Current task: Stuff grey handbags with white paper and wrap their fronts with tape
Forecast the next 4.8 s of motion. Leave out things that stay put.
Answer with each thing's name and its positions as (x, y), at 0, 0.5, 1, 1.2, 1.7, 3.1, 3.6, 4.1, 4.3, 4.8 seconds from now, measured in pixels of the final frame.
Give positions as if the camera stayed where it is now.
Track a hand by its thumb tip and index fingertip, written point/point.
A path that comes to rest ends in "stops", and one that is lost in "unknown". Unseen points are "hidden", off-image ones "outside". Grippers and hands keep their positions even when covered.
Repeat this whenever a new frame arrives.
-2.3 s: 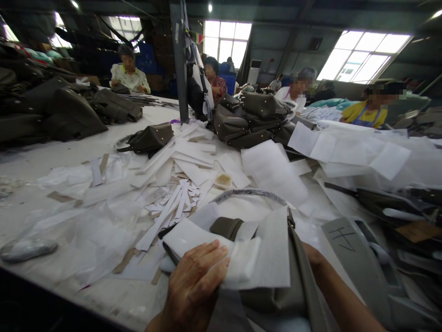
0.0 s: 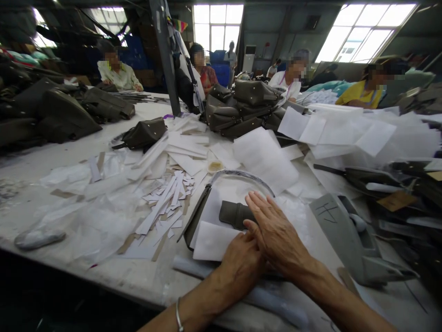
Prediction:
clear plastic strip: (277, 314) (277, 314) (277, 314) (277, 314) (277, 314) (269, 193) (271, 223) (270, 235) (269, 234) (267, 230)
left hand: (270, 258)/(270, 251) (270, 258)/(266, 250) (265, 278)/(266, 255) (265, 267)/(265, 256) (267, 260)/(266, 258) (264, 268)/(270, 254) (262, 266)/(269, 253) (264, 269)/(275, 255) (268, 274)/(275, 258) (265, 268)/(276, 255)
right hand: (252, 221)/(247, 203) (271, 244)/(267, 235) (287, 313)/(269, 298) (286, 300)/(271, 290) (280, 277)/(281, 259) (256, 187)/(256, 188) (284, 239)/(265, 231) (279, 271)/(274, 274) (280, 276)/(278, 283) (261, 209)/(257, 211)

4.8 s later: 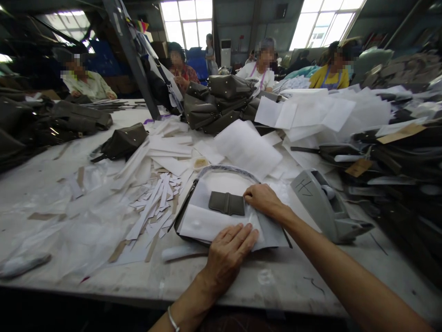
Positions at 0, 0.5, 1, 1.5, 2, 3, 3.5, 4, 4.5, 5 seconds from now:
clear plastic strip: (252, 214) (256, 211) (258, 235) (258, 251) (256, 255) (255, 236) (256, 236) (255, 234) (258, 235) (258, 239)
left hand: (248, 247)/(258, 234) (251, 250)/(259, 238) (249, 249)/(259, 239) (249, 249)/(259, 243) (252, 249)/(256, 243) (247, 243)/(257, 243) (247, 243)/(257, 245) (248, 246)/(257, 247) (250, 246)/(260, 247) (252, 248)/(257, 246)
right hand: (246, 196)/(242, 199) (256, 227)/(251, 227) (294, 305)/(269, 287) (267, 295)/(258, 292) (260, 309)/(252, 306) (269, 261)/(260, 245) (268, 219)/(262, 218) (260, 231)/(254, 217) (263, 229)/(256, 211) (272, 256)/(253, 232)

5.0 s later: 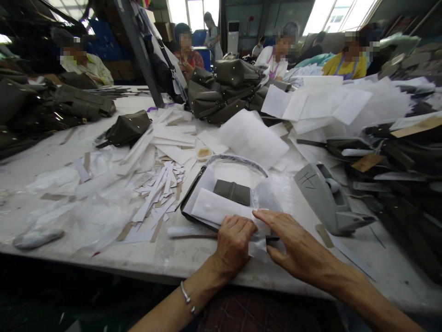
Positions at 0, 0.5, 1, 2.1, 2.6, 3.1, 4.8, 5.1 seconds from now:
clear plastic strip: (258, 226) (259, 223) (259, 229) (262, 230) (256, 212) (257, 206) (258, 214) (258, 215)
left hand: (252, 233)/(257, 232) (250, 232)/(255, 235) (250, 231)/(254, 234) (253, 240)/(265, 235) (255, 226)/(253, 236) (256, 222)/(258, 223) (254, 239)/(267, 232) (253, 238)/(267, 232)
right hand: (271, 242)/(254, 219) (273, 223)/(255, 219) (266, 226)/(256, 226) (277, 248)/(260, 244) (263, 218)/(260, 224) (259, 213)/(262, 220) (359, 198)/(351, 208) (367, 192)/(357, 203)

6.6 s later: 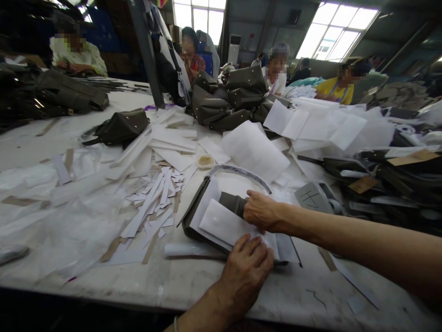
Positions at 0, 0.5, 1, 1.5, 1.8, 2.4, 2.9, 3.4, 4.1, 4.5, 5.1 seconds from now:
grey handbag with white foam padding: (233, 219) (235, 219) (233, 220) (240, 224) (250, 232) (251, 229) (252, 230) (251, 225) (249, 209) (247, 217) (238, 209)
clear plastic strip: (264, 232) (263, 227) (269, 231) (277, 236) (282, 240) (281, 237) (285, 238) (282, 232) (280, 220) (279, 225) (256, 212)
piece of clear tape: (295, 231) (262, 214) hidden hidden hidden hidden hidden hidden hidden hidden hidden
left hand: (269, 266)/(275, 254) (271, 267)/(276, 254) (270, 263)/(271, 253) (229, 244)/(228, 226) (238, 257)/(238, 247) (232, 251)/(240, 242) (229, 254)/(240, 246) (223, 255)/(232, 238) (217, 234)/(230, 220) (218, 240)/(228, 231) (200, 230)/(207, 214)
right hand: (260, 228)/(259, 222) (262, 208)/(262, 205) (257, 245)/(249, 227) (256, 245)/(251, 221) (243, 256)/(233, 238) (250, 282)/(240, 274) (240, 253)/(229, 234) (237, 247)/(228, 230) (232, 226)/(229, 218) (229, 236)/(226, 230) (315, 231)/(310, 226)

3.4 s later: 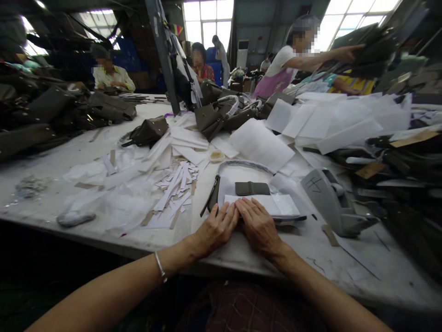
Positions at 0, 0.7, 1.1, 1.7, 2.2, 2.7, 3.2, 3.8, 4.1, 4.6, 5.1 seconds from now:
grey handbag with white foam padding: (253, 200) (251, 187) (250, 194) (243, 188) (238, 183) stops
clear plastic strip: (280, 205) (278, 195) (278, 200) (258, 191) (252, 184) (254, 180) (258, 182) (257, 179) stops
clear plastic strip: hidden hidden hidden hidden (294, 194) (294, 194) (256, 223) (314, 154) (247, 212) (225, 233) (225, 233)
left hand: (230, 223)/(238, 211) (225, 206)/(235, 195) (226, 210)/(234, 203) (212, 203)/(217, 190) (210, 201)/(212, 188) stops
right hand: (242, 218)/(234, 204) (237, 199)/(235, 194) (235, 207)/(232, 204) (309, 203)/(305, 200) (299, 206)/(294, 209) (304, 213)/(297, 213) (256, 274)/(246, 277) (304, 185)/(302, 186) (266, 219)/(263, 223) (271, 220)/(267, 212) (281, 178)/(282, 179)

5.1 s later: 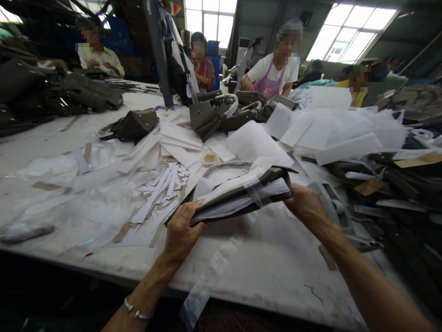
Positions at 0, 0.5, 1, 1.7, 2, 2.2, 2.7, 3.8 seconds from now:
grey handbag with white foam padding: (236, 192) (234, 189) (231, 187) (236, 218) (236, 223) (243, 224) (244, 218) (242, 218)
clear plastic strip: (255, 191) (247, 187) (245, 186) (264, 229) (269, 232) (272, 235) (272, 229) hidden
clear plastic strip: (220, 262) (213, 260) (211, 260) (206, 279) (206, 279) (206, 279) (205, 267) (199, 274)
left hand: (200, 217)/(204, 201) (200, 215)/(201, 199) (200, 215)/(198, 199) (200, 224)/(215, 216) (211, 237)/(222, 225) (213, 238)/(224, 228) (220, 233)/(229, 223) (222, 233)/(230, 223)
right hand: (281, 191)/(282, 192) (239, 215)/(234, 217) (239, 220)/(237, 210) (253, 301)/(233, 295) (253, 206)/(244, 203) (235, 189)/(238, 188) (224, 182)/(232, 180) (222, 189)/(225, 192)

